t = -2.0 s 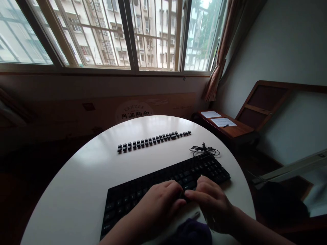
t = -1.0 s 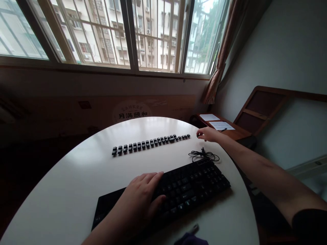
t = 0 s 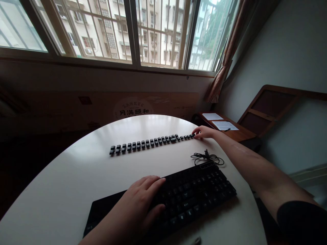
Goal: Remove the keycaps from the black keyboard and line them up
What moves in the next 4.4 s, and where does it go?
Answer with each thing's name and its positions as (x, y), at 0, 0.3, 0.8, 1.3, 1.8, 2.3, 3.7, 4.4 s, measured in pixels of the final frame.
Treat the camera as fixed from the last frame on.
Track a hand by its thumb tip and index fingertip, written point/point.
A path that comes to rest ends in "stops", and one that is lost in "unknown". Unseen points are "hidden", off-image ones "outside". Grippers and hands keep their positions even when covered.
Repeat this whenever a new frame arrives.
wire keycap puller: hidden hidden (231, 154) (231, 157) (228, 156) (225, 156) (231, 162) (232, 162)
left hand: (161, 205)/(167, 182) (160, 208)/(167, 183) (164, 218)/(169, 188) stops
right hand: (194, 139)/(192, 135) (200, 124)/(199, 124) (229, 150)/(223, 150) (226, 156)/(219, 158) (223, 155)/(220, 159) (221, 155)/(218, 160) (225, 160)/(221, 161) (227, 159)/(222, 161)

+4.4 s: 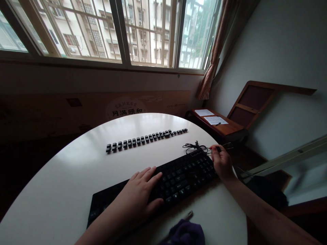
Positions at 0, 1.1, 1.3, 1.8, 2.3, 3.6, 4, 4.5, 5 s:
wire keycap puller: (218, 149) (210, 147) (210, 147) (219, 148) (213, 150) (173, 178) (176, 170) (177, 185) (166, 185)
small black keycap: hidden hidden hidden (207, 151) (196, 149) (154, 173) (146, 168) (155, 175) (157, 178)
right hand: (213, 147)/(210, 150) (206, 146)/(205, 149) (205, 144)/(205, 151) (210, 146)/(208, 151) (205, 147)/(201, 151) (166, 184)/(158, 185) (167, 172)/(162, 174) (169, 178)/(158, 177) (162, 182)/(156, 177)

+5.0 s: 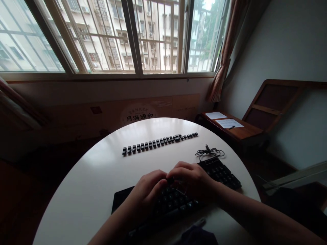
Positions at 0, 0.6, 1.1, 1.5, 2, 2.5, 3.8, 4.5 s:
wire keycap puller: (178, 186) hidden hidden hidden (174, 146) (124, 186) (122, 201) (140, 170)
small black keycap: (169, 179) (201, 131) (199, 132) (199, 135) stops
left hand: (168, 178)/(170, 184) (157, 175)/(159, 176) (153, 173)/(154, 173) (152, 173)/(152, 173) (136, 173)/(132, 180) (126, 189)/(127, 187) (126, 198)/(128, 193) (127, 174)/(131, 173)
right hand: (174, 183)/(168, 178) (201, 134)/(200, 133) (199, 135)/(197, 133) (201, 132)/(199, 128) (169, 130)/(162, 146) (113, 194)/(115, 196) (112, 225)/(117, 218) (134, 171)/(134, 175)

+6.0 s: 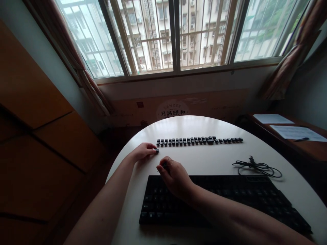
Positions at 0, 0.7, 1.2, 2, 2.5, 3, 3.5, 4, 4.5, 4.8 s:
wire keycap puller: (166, 165) (162, 170) (163, 170) (164, 168) (164, 167) (167, 165) (162, 174) (161, 177) (157, 186) (159, 180)
left hand: (159, 152)/(157, 150) (157, 149)/(158, 146) (157, 149)/(156, 147) (157, 149)/(157, 147) (157, 149)/(157, 147) (157, 148)/(155, 147) (158, 177)/(156, 175) (157, 182)/(157, 179) stops
right hand: (158, 168)/(160, 169) (154, 173)/(156, 174) (155, 173)/(156, 175) (155, 172)/(156, 173) (155, 171)/(157, 173) (160, 166)/(161, 169) (156, 179)/(158, 182) (155, 183)/(157, 185) (151, 195)/(154, 194) (153, 188)/(155, 189)

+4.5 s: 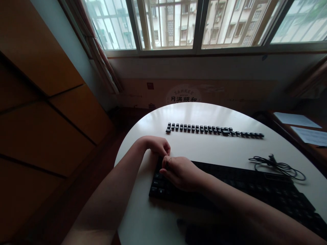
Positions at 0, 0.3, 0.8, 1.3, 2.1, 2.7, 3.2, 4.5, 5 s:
wire keycap puller: (167, 165) (170, 160) (180, 149) (187, 144) (187, 145) (187, 145) hidden hidden (192, 144)
small black keycap: hidden hidden (171, 154) (173, 139) (174, 138) (175, 141) (176, 136) (173, 132) (173, 131)
left hand: (167, 161)/(167, 160) (166, 161)/(166, 159) (172, 156)/(165, 155) (176, 139)/(172, 146) (177, 135)/(174, 144) (175, 139)/(172, 147) (160, 124)/(157, 132) (163, 126)/(161, 132) (164, 131)/(161, 135)
right hand: (161, 173)/(164, 172) (164, 166)/(165, 168) (175, 149)/(175, 152) (182, 143)/(179, 144) unknown

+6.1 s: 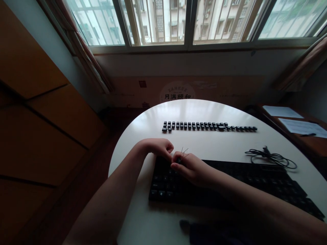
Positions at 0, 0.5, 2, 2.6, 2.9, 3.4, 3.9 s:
wire keycap puller: (180, 161) (173, 172) (191, 143) (199, 143) (189, 150) hidden hidden
small black keycap: hidden hidden (179, 139) (177, 141) (178, 144) (177, 146) (174, 131)
left hand: (172, 163)/(166, 154) (171, 162)/(166, 153) (179, 139)/(177, 143) (178, 140)/(178, 146) (179, 143)/(176, 149) (163, 121)/(158, 133) (148, 115)/(149, 129)
right hand: (171, 166)/(174, 168) (168, 179)/(171, 176) (187, 141)/(182, 144) (193, 141)/(182, 139) (181, 146)/(176, 141) (177, 147)/(176, 146) (175, 133)/(173, 128)

